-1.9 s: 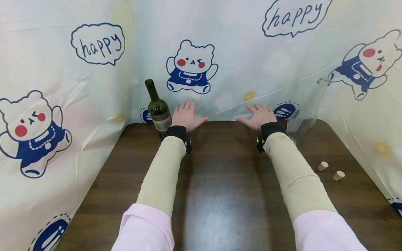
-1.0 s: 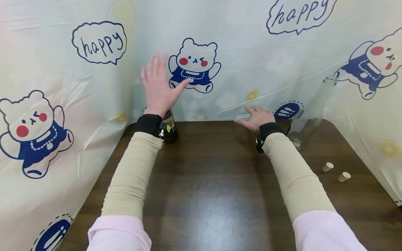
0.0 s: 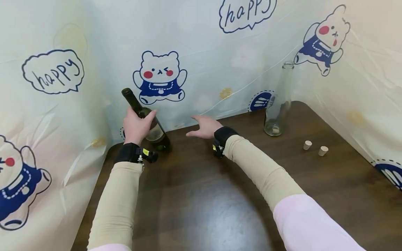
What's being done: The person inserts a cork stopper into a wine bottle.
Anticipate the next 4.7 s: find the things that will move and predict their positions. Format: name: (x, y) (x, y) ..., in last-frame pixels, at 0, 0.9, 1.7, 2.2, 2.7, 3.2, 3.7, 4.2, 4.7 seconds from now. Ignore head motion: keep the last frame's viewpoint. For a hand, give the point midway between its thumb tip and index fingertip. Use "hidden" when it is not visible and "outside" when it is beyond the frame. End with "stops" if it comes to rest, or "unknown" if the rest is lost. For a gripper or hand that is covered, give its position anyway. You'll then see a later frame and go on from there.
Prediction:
dark green wine bottle: (150, 123) (184, 115) (211, 148) (211, 148) (210, 147) stops
cork stopper: (307, 145) (307, 145) (307, 145) (307, 145) (307, 145) (307, 145) (300, 144) (280, 123) (233, 104)
left hand: (141, 107) (177, 99) (209, 142) stops
right hand: (183, 125) (175, 120) (204, 157) (213, 161) (276, 141) (300, 145) (299, 145) (278, 122) (233, 105)

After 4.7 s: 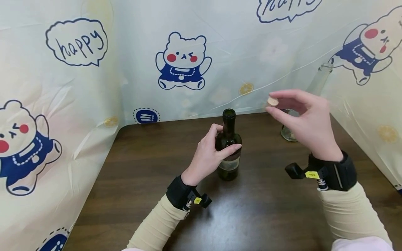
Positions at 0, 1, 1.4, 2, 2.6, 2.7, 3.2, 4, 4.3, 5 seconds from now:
dark green wine bottle: (229, 146) (229, 146) (229, 146) (228, 146) (228, 145) (228, 145) (228, 145) (229, 145) (229, 144) (177, 132)
cork stopper: (271, 103) (229, 105) (229, 105) (229, 106) (228, 108) (228, 108) (228, 107) (229, 107) (230, 107) (148, 88)
left hand: (227, 139) (227, 139) (228, 138) (227, 134) (226, 139) (227, 139) (227, 138) (227, 137) (230, 140) (171, 125)
right hand: (265, 104) (222, 104) (222, 106) (218, 104) (219, 111) (220, 111) (219, 111) (222, 156) (218, 157) (256, 135)

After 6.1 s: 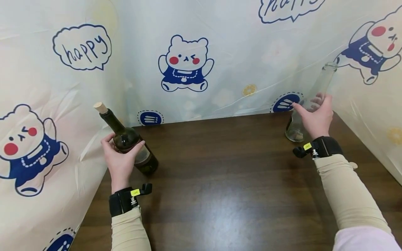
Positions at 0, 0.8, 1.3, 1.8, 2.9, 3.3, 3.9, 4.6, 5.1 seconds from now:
clear glass bottle: (308, 108) (304, 111) (259, 128) (234, 146) (234, 151) stops
cork stopper: (353, 166) (353, 166) (353, 166) (353, 166) (353, 166) (353, 166) (349, 165) (311, 118) (266, 93)
left hand: (122, 137) (110, 129) (223, 147) (230, 152) (230, 155) stops
right hand: (301, 97) (298, 100) (250, 117) (223, 145) (293, 132) (364, 149) (346, 164) (303, 119) (255, 95)

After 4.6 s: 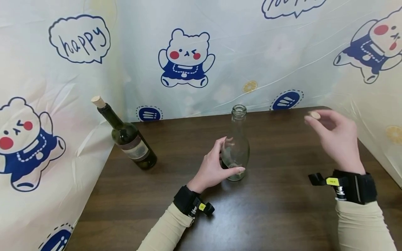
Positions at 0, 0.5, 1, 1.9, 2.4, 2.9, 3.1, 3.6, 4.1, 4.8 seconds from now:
clear glass bottle: (236, 147) (236, 148) (236, 147) (236, 147) (236, 147) (236, 147) (236, 147) (236, 147) (236, 148) (166, 112)
cork stopper: (313, 116) (271, 90) (245, 95) (239, 104) (239, 106) (240, 105) (240, 105) (240, 105) (239, 105) (145, 72)
left hand: (231, 153) (231, 153) (231, 153) (231, 153) (231, 153) (231, 152) (231, 152) (230, 152) (229, 154) (164, 118)
right hand: (304, 117) (258, 92) (234, 96) (227, 107) (230, 112) (236, 101) (252, 95) (231, 154) (230, 158) (233, 167)

